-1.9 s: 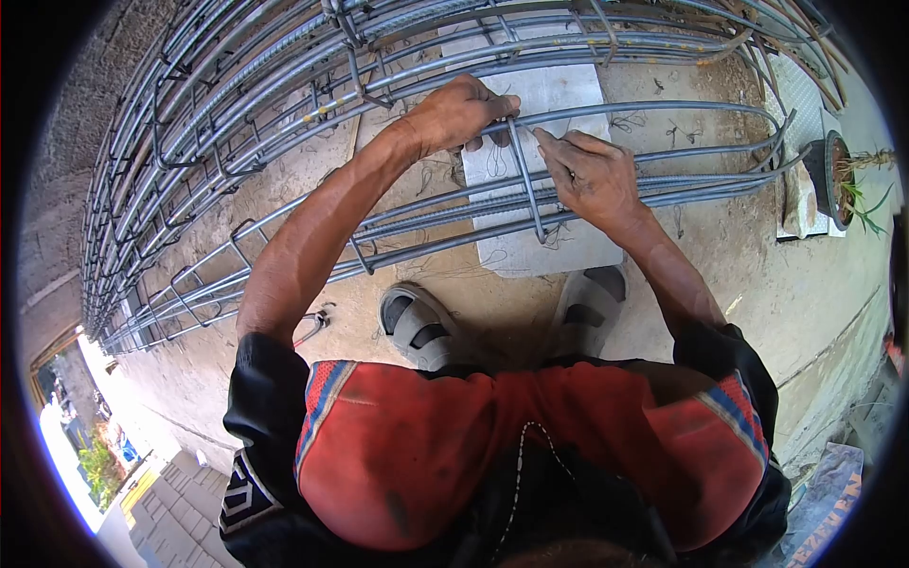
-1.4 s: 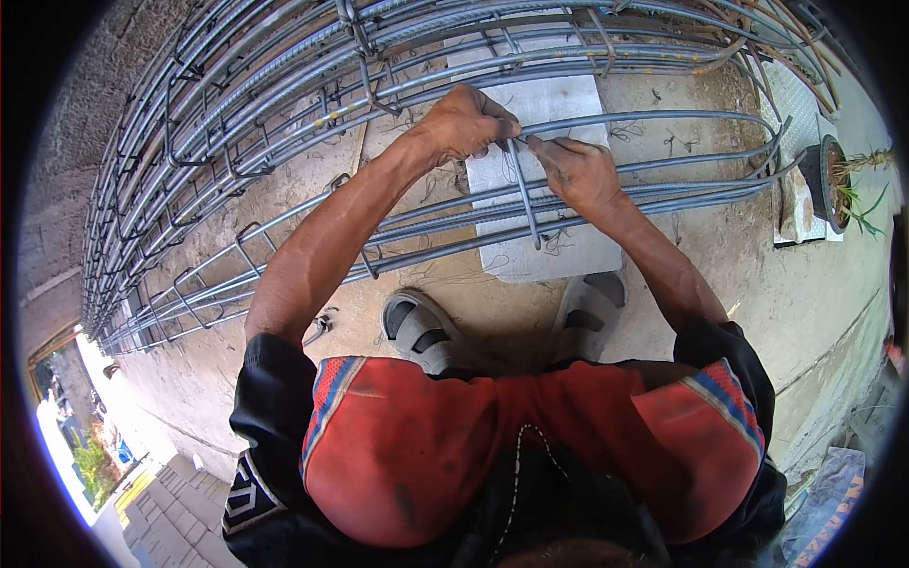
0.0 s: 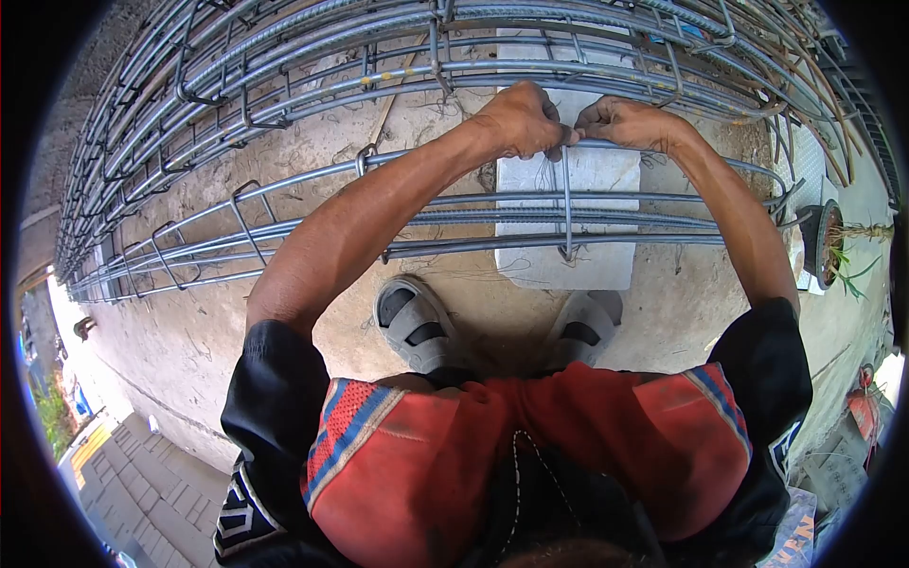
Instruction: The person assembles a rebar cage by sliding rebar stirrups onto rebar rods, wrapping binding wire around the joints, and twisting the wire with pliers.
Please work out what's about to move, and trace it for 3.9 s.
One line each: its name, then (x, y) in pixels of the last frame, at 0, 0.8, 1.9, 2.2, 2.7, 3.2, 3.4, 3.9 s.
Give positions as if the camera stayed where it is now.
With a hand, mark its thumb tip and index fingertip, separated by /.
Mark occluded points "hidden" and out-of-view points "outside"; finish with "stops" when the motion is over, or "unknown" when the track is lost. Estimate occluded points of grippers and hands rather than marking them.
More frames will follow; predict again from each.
rectangular rebar stirrup: (567, 202) (565, 212) (580, 202) (580, 202) (579, 204) (577, 200) (581, 228) (584, 200)
left hand: (579, 144)/(553, 139) (573, 141)/(562, 137) (566, 136)/(565, 137) (565, 153)/(565, 137) (567, 140)/(566, 141) (565, 137)/(563, 140) (567, 135)/(567, 136) (552, 120)/(554, 128)
right hand: (576, 137)/(578, 139) (559, 197)/(556, 178) (586, 156)/(575, 141) (580, 145)/(582, 137) (591, 143)/(589, 123) (594, 157)/(604, 151) (555, 172)/(574, 171) (589, 142)/(565, 129)

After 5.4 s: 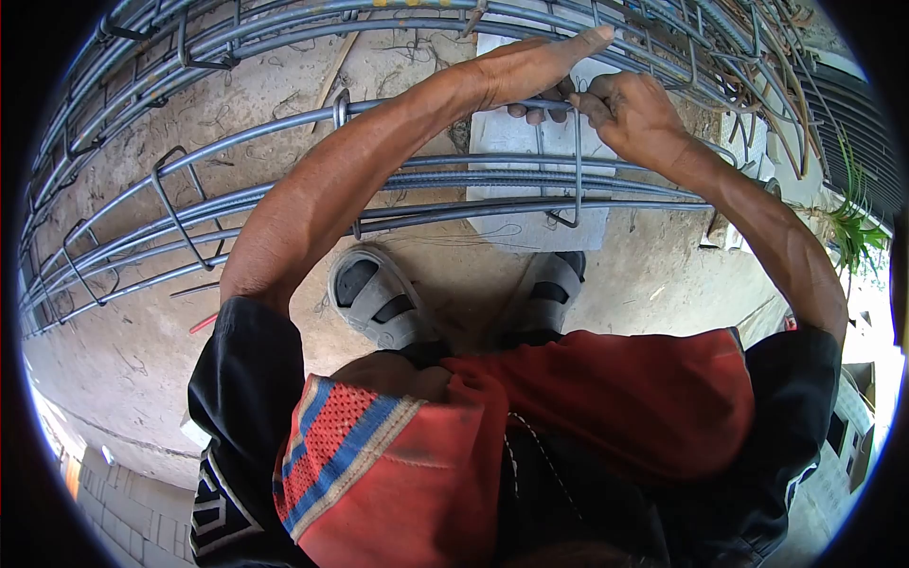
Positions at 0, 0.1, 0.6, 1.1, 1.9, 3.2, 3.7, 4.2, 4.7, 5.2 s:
red-handled pliers: (203, 308) (203, 308) (203, 308) (203, 308) (203, 308) (637, 124) (543, 56) (509, 39) (503, 79) (545, 69)
piece of binding wire: (574, 98) (581, 96) (567, 100) (575, 104) (587, 111) stops
left hand: (621, 56)/(573, 100) (607, 80)/(569, 97) (541, 108)/(549, 92) (556, 104)/(558, 92) (215, 350)/(201, 349) (626, 141)/(647, 155) (607, 108)/(633, 122) (608, 118)/(641, 128) (636, 168)/(668, 157) (702, 177)/(737, 164)
right hand: (587, 111)/(594, 97) (593, 124)/(605, 101) (547, 219)/(559, 234) (536, 229)/(547, 243) (537, 310)/(539, 304) (714, 123)/(703, 100) (666, 60)/(658, 54) (701, 108)/(686, 94) (687, 195)/(693, 168) (617, 159)/(612, 122)

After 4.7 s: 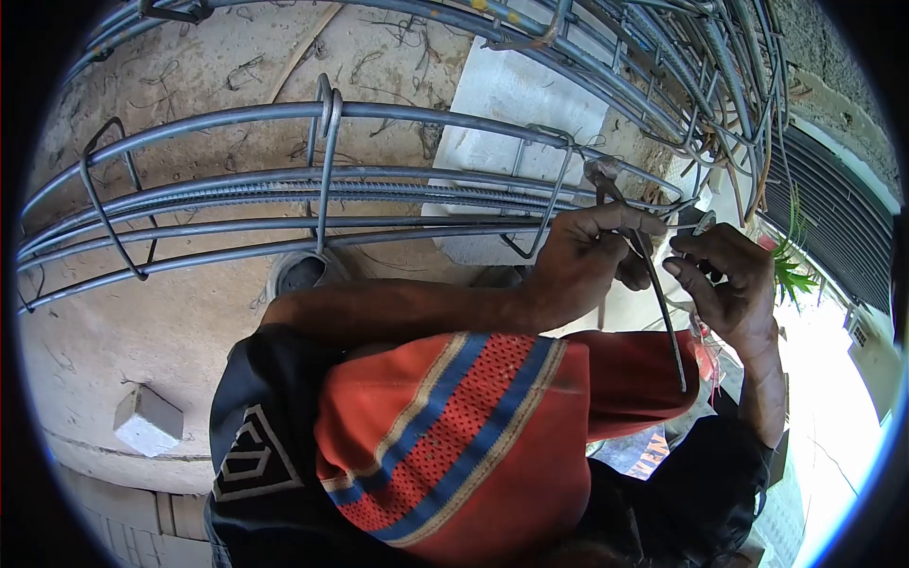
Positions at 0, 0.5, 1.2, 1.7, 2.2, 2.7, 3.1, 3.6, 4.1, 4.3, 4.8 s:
red-handled pliers: (646, 248) (675, 225) (620, 189) (625, 162) (601, 121) (566, 81) (575, 76) (598, 134) (520, 139) (508, 146) (537, 91)
left hand: (629, 236)/(660, 234) (705, 299)/(732, 290) (624, 220)/(616, 226) (631, 162)/(650, 174) (650, 121)/(688, 155) (655, 152)/(679, 184) (659, 153)/(679, 185) (658, 142)/(676, 169) (562, 212)/(549, 187) (558, 190)/(562, 169) (565, 185)/(576, 163)
right hand: (667, 270)/(677, 246) (599, 206)/(599, 164) (714, 184)/(707, 161) (715, 155)/(710, 130) (710, 176)/(705, 146) (714, 203)/(683, 257) (690, 225)/(707, 260) (710, 215)/(718, 146) (690, 222)/(716, 249) (680, 226)/(707, 264) (670, 246)/(687, 287)

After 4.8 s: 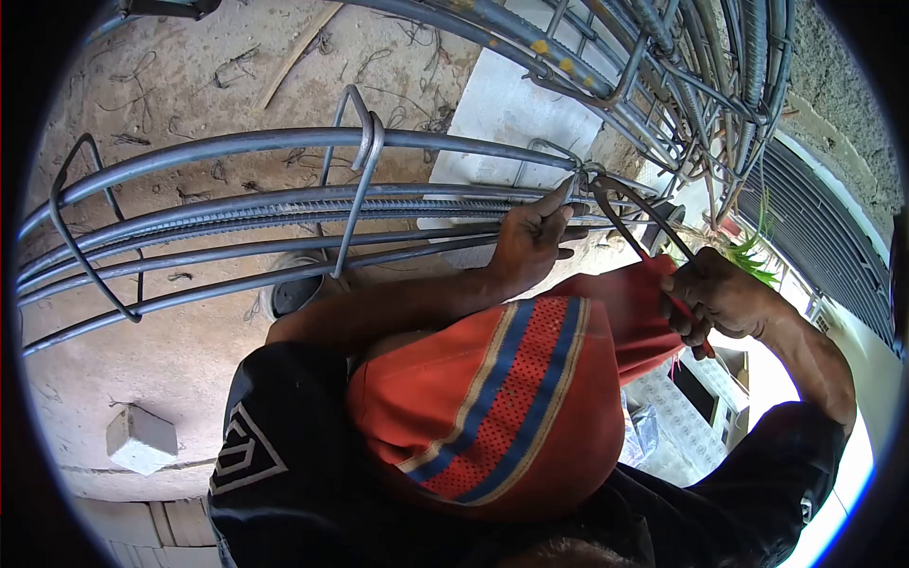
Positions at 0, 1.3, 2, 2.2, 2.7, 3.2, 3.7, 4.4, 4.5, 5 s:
red-handled pliers: (646, 241) (664, 224) (672, 216) (671, 212) (680, 242) (667, 221) (691, 251) (445, 304) (429, 295) (460, 287)
left hand: (570, 207)/(579, 184) (671, 216)/(683, 193) (678, 218)/(686, 191) (679, 214)/(688, 186) (676, 236)/(673, 221) (664, 230)/(679, 209) (604, 346)/(609, 336) (357, 296)/(356, 287) (322, 281)/(328, 262) (324, 303)/(340, 289)
right hand: (665, 282)/(673, 314) (688, 254)/(722, 212) (677, 277)/(726, 222) (686, 252)/(722, 220) (680, 298)/(696, 237) (688, 268)/(688, 247) (687, 301)/(692, 265) (489, 322)/(496, 299) (477, 315)/(486, 292) (471, 341)/(487, 315)

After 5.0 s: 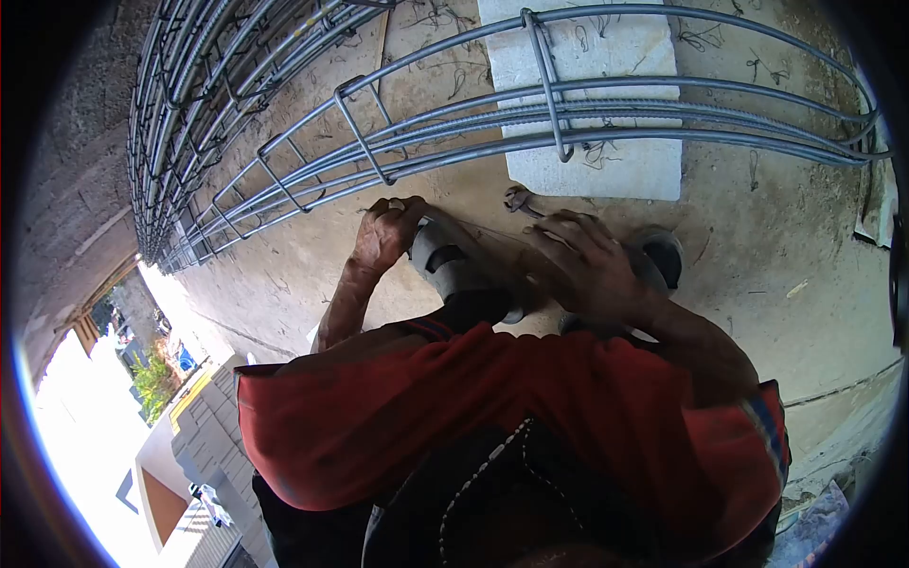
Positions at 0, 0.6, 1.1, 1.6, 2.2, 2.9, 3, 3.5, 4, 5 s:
red-handled pliers: (537, 210) (568, 224) stops
piece of binding wire: hidden hidden (496, 309) (591, 209) (793, 171) (822, 184) (823, 180) (830, 180) (834, 176) hidden
left hand: (415, 218)/(425, 207) (437, 237)/(436, 240) (395, 190)/(401, 177) (490, 164)/(521, 164) (488, 146)/(509, 146) (482, 149)/(504, 146) (482, 154)/(505, 148) (479, 162)/(500, 153) (558, 165)/(556, 142) (554, 161)/(538, 128)
right hand: (541, 277)/(532, 229) (576, 277)/(573, 260) (594, 360)/(584, 368) (679, 229)/(676, 225) (775, 148)/(766, 153) (832, 185)/(822, 169) (837, 183)/(824, 166) (858, 190)/(844, 165) (848, 171)/(842, 164) (858, 240)/(864, 228)

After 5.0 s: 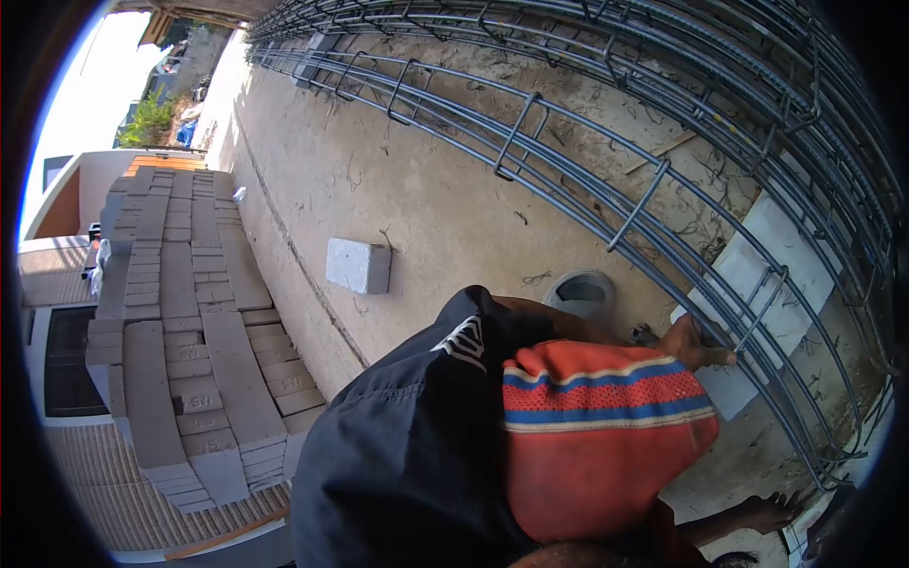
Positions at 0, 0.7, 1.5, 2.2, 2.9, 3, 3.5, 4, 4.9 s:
piece of binding wire: hidden (816, 389) (767, 343) (726, 372) (728, 371) (737, 364) (745, 374) (735, 377) (733, 360)
left hand: (734, 355)/(734, 327) (721, 377)/(736, 326) (725, 368)/(734, 320) (728, 369)/(728, 360) (721, 348)/(730, 348) (718, 342)/(723, 351) (717, 351)/(727, 342) (720, 356)/(727, 349) (726, 370)/(733, 352)
right hand: (795, 507)/(800, 505) (823, 402)/(822, 395) (785, 341)/(787, 338) (713, 394)/(726, 374) (733, 394)/(729, 393) (753, 378)/(755, 374) (764, 394)/(762, 397) (745, 405)/(746, 396) (745, 368)/(734, 363)

